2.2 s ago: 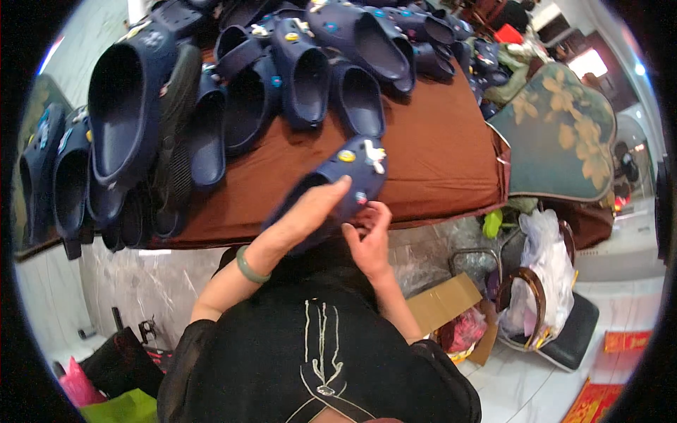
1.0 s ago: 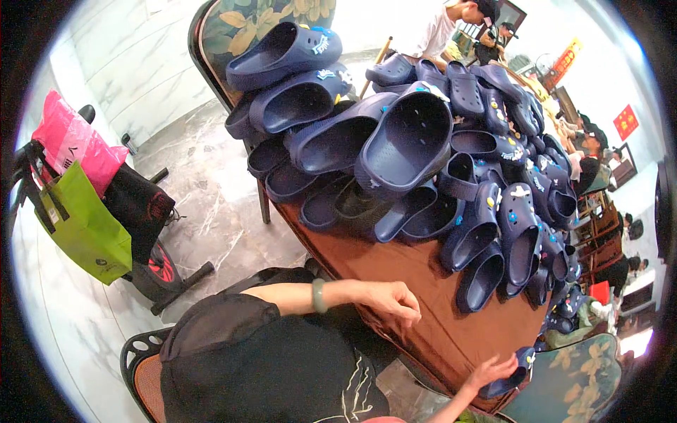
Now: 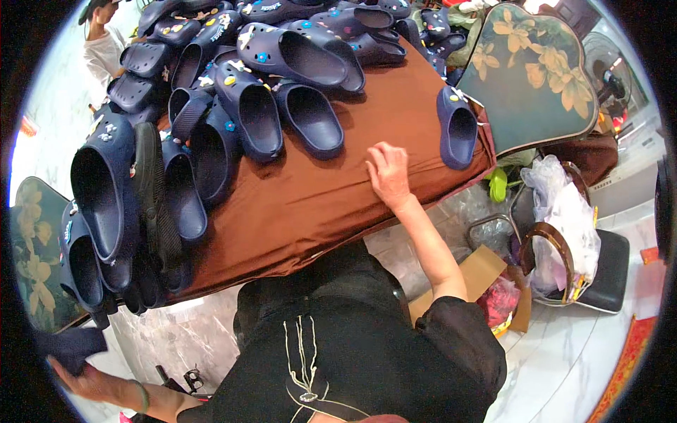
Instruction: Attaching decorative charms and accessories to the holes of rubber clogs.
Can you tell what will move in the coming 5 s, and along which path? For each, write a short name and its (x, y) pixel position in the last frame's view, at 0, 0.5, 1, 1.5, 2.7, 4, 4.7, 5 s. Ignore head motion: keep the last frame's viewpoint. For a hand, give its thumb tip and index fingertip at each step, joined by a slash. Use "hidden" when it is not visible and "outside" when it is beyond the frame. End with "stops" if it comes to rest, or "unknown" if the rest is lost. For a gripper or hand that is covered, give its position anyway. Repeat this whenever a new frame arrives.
navy clog with lettering charm: (114, 245) (249, 233) (277, 224) (275, 232) (277, 232) (269, 238) (268, 225) (266, 219)
blue flower charm: hidden (236, 196) (292, 183) (291, 187) (296, 184) (352, 167) stops
blue flower charm: hidden (264, 199) (314, 185) hidden hidden (367, 170) stops
round yellow charm: hidden (221, 226) (282, 196) (283, 199) (282, 201) (275, 203) (304, 205) (316, 206)
blue and white lettering charm: (115, 241) (271, 257) (310, 219) (307, 228) (307, 230) (303, 227) (298, 220) (303, 206)
right hand: (376, 163)/(378, 148) (459, 138)/(469, 120) (333, 188)/(326, 166) (309, 197)/(299, 174) (299, 190)/(291, 182) (273, 206)/(266, 199) (312, 187)/(311, 193) (292, 218)/(315, 209)

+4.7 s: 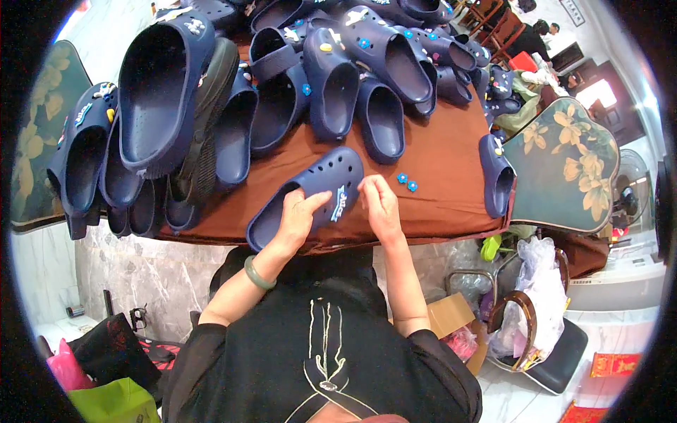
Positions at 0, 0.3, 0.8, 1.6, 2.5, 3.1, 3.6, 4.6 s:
navy clog with lettering charm: (307, 197) (307, 190) (307, 194) (307, 195) (310, 190) (310, 192) (289, 193) (287, 197)
round yellow charm: (342, 195) (348, 203) (352, 205) (357, 208) hidden hidden (379, 177) (379, 177)
blue and white lettering charm: (338, 204) (344, 193) (345, 199) (343, 209) (344, 201) (397, 182) (368, 170) (364, 167)
left hand: (330, 192)/(334, 187) (328, 185)/(340, 177) (330, 184)/(338, 181) (326, 194)/(329, 190) (327, 187)/(335, 185) (332, 192)/(341, 190) (309, 192)/(316, 187) (306, 187)/(315, 181)
right hand: (365, 179)/(359, 184) (331, 200)/(355, 200) (341, 197)/(353, 200) (344, 203)/(348, 204) (340, 203)/(351, 204) (393, 185)/(392, 187) (401, 174)/(402, 169) (368, 173)/(371, 164)

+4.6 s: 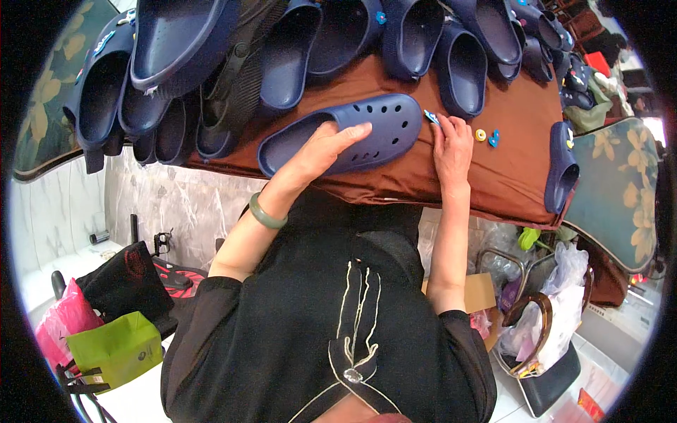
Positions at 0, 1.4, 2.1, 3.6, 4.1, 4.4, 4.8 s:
blue flower charm: (493, 142) (493, 142) (493, 142) (493, 142) (493, 142) (469, 141) (428, 140)
round yellow charm: (480, 135) (480, 135) (483, 133) (277, 92) (321, 91) (359, 96) (354, 101)
right hand: (435, 126)/(440, 116) (444, 124)/(446, 116) (484, 136)/(488, 131) (372, 105)/(366, 94) (367, 116)/(366, 95) (457, 126)/(460, 121) (485, 140)/(490, 134)

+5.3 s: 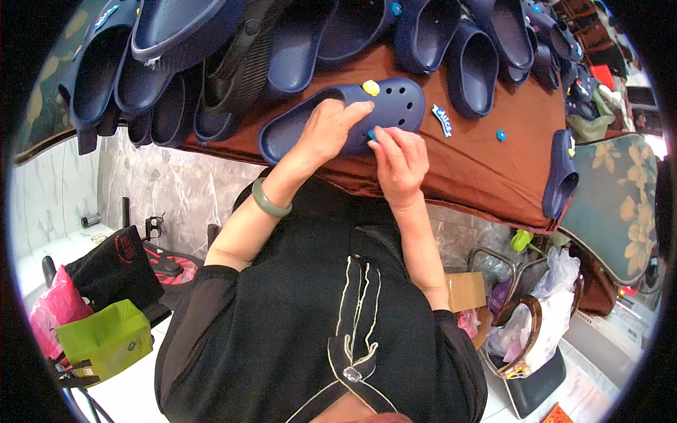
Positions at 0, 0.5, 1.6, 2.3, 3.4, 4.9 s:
blue flower charm: (500, 135) (500, 135) (500, 135) (500, 135) (500, 135) (384, 132)
blue flower charm: (372, 134) (361, 133) (368, 135) (368, 155) hidden hidden
left hand: (364, 106)/(359, 120) (367, 103)/(350, 126) (363, 140)/(362, 124) (355, 140)/(357, 134) (367, 127)/(367, 119) (374, 135)/(381, 125)
right hand: (373, 142)/(382, 129) (361, 158)/(366, 134) (387, 150)/(386, 133) (372, 160)/(375, 149) (371, 133)/(380, 125) (382, 139)/(401, 111)

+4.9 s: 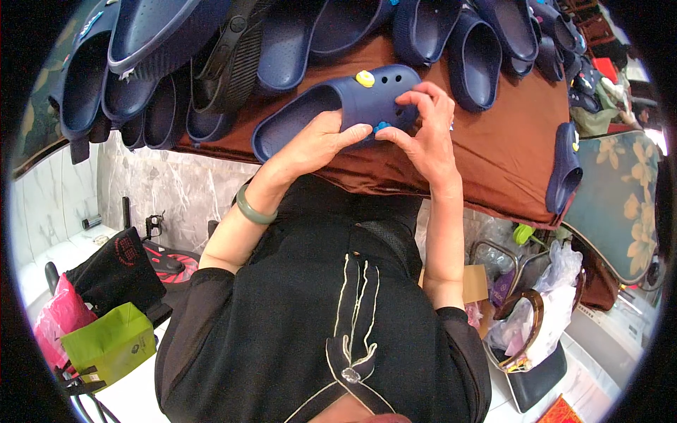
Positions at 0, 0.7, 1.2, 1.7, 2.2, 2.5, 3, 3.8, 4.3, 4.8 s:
navy clog with lettering charm: (337, 112) (340, 111) (337, 113) (336, 112) (337, 113) (335, 112) (341, 118) (348, 116) (480, 147) (552, 157)
blue flower charm: (382, 128) (382, 126) (379, 127) (380, 125) (379, 124) (379, 121) (382, 140) (394, 145) (521, 157) hidden
blue flower charm: hidden (362, 127) (362, 128) (363, 129) (363, 130) (363, 124) (368, 141) (358, 142) (498, 170) hidden
round yellow charm: (365, 78) (366, 78) (363, 78) (363, 78) (363, 79) (358, 75) (369, 89) (366, 88) (481, 129) (556, 129)
blue and white lettering charm: hidden (443, 111) (435, 104) (404, 89) (401, 89) (399, 83) (412, 105) (413, 107) (518, 109) (566, 125)
left hand: (371, 131)/(379, 119) (378, 128)/(379, 117) (378, 133)/(379, 114) (377, 136)/(380, 123) (377, 136)/(380, 124) (376, 128)/(379, 116) (377, 148)/(375, 124) (373, 148)/(373, 127) (453, 249)/(479, 208) (405, 176)/(410, 165)
right hand: (380, 134)/(399, 105) (448, 116)/(455, 109) (435, 108)/(440, 101) (406, 110)/(412, 91) (397, 114)/(404, 98) (399, 103)/(401, 88) (415, 102)/(422, 79) (419, 117)/(430, 99) (471, 181)/(491, 162) (559, 170)/(567, 164)

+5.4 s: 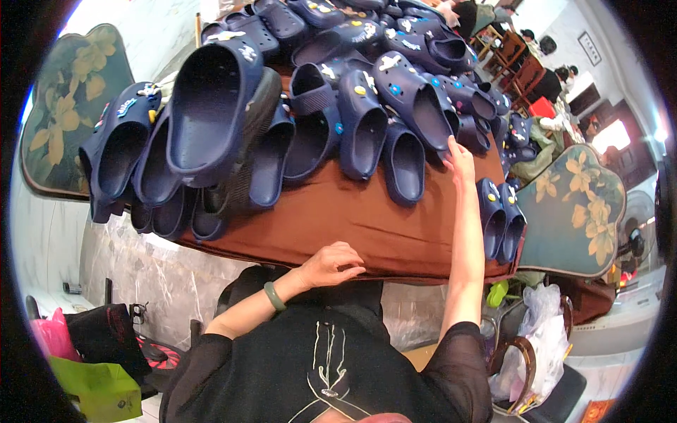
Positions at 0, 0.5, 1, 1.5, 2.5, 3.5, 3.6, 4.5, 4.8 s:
navy clog with bunny and flower charms: (415, 102) (416, 128) (362, 231) (333, 234) (319, 235) (327, 232) (330, 233) (316, 235) (309, 237)
white bunny charm: (389, 61) (401, 75) (398, 183) (376, 213) hidden (384, 201) stops
small white oval charm: hidden (430, 93) (396, 218) (364, 235) (360, 238) hidden hidden hidden hidden
blue flower charm: (396, 90) (397, 113) (357, 204) (338, 211) (333, 210) (336, 207) (338, 208) (334, 209) (329, 211)
left hand: (360, 269)/(360, 263) (359, 262)/(360, 259) (336, 243)/(349, 209) (310, 234)/(306, 233) (343, 227)/(353, 230) (336, 231)/(342, 230) (337, 231)/(344, 229) (342, 229)/(349, 218) (335, 237)/(339, 218)
right hand: (450, 137)/(449, 140) (444, 177)/(444, 169) (384, 275)/(393, 260) (374, 225)/(373, 200) (378, 195)/(382, 186) (354, 235)/(355, 230) (358, 235)/(358, 231) (371, 207)/(368, 206) (338, 214)/(337, 200)

